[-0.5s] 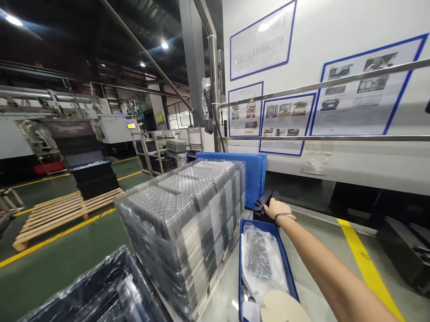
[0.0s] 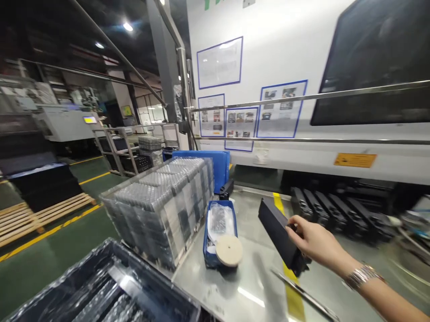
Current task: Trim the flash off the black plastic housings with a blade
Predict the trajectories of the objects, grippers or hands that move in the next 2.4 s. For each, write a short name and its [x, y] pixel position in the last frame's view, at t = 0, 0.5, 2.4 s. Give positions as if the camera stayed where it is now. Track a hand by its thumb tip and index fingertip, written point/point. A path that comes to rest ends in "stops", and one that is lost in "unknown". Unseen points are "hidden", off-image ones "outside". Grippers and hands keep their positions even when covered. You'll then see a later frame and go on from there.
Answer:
black plastic housing: [282, 235] outside outside
right hand: [283, 229]/[284, 230] outside unknown

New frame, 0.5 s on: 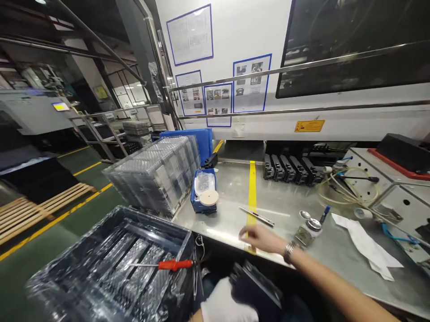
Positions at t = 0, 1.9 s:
black plastic housing: [255, 291] [202, 293]
slim metal trimming blade: [257, 216] outside
left hand: [259, 307]/[252, 290] [179, 263]/[197, 260]
right hand: [238, 243]/[242, 242] outside

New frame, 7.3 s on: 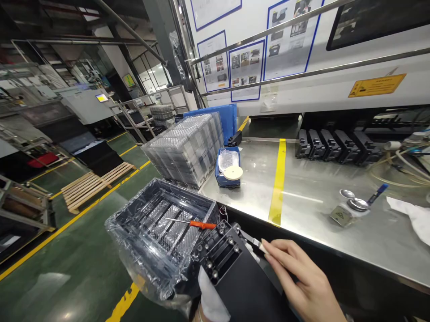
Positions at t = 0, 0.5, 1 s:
right hand: [271, 260]/[256, 247] [271, 254]/[257, 240] [278, 254]/[263, 242]

